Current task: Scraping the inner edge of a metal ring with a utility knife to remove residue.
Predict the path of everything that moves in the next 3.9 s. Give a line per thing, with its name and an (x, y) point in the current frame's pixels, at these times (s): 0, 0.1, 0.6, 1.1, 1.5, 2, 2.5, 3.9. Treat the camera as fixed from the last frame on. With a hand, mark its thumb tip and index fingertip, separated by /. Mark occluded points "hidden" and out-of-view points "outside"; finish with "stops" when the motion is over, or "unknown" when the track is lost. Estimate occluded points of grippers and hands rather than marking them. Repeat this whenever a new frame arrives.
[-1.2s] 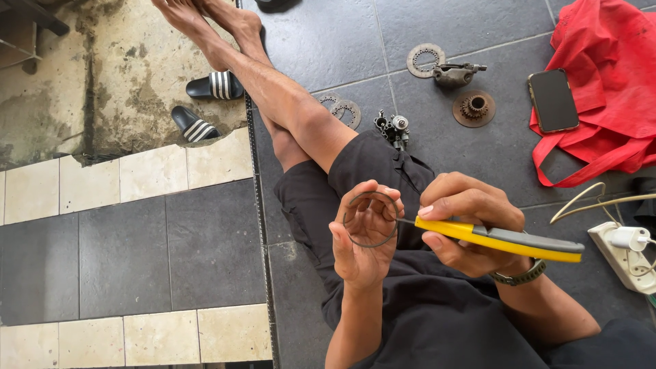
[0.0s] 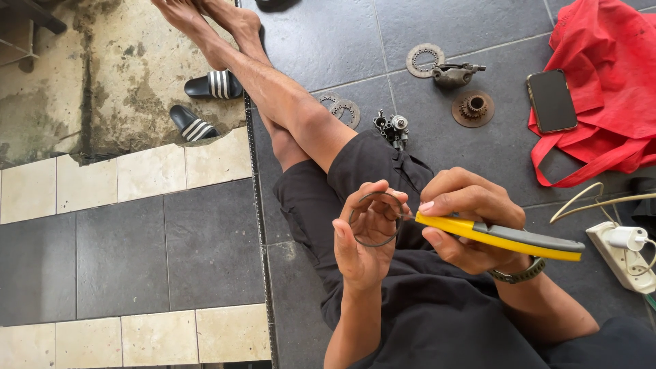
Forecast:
thin metal ring: (373, 219) (378, 218) (377, 218) (379, 221) (379, 221) (381, 222) (384, 227) (385, 213)
yellow and gray utility knife: (494, 236) (498, 235) (502, 234) (504, 239) (505, 239) (508, 239) (505, 237) (511, 238)
left hand: (334, 222)/(383, 181) (337, 221)/(386, 182) (334, 216)/(390, 181) (334, 212)/(394, 187) (333, 212)/(393, 189) (334, 210)/(395, 190) (339, 214)/(393, 187) (351, 224)/(374, 183)
right hand: (429, 229)/(429, 215) (429, 229)/(429, 217) (433, 227)/(432, 216) (435, 231)/(433, 221) (434, 232)/(432, 222) (437, 231)/(434, 220) (440, 226)/(438, 217) (443, 240)/(443, 219)

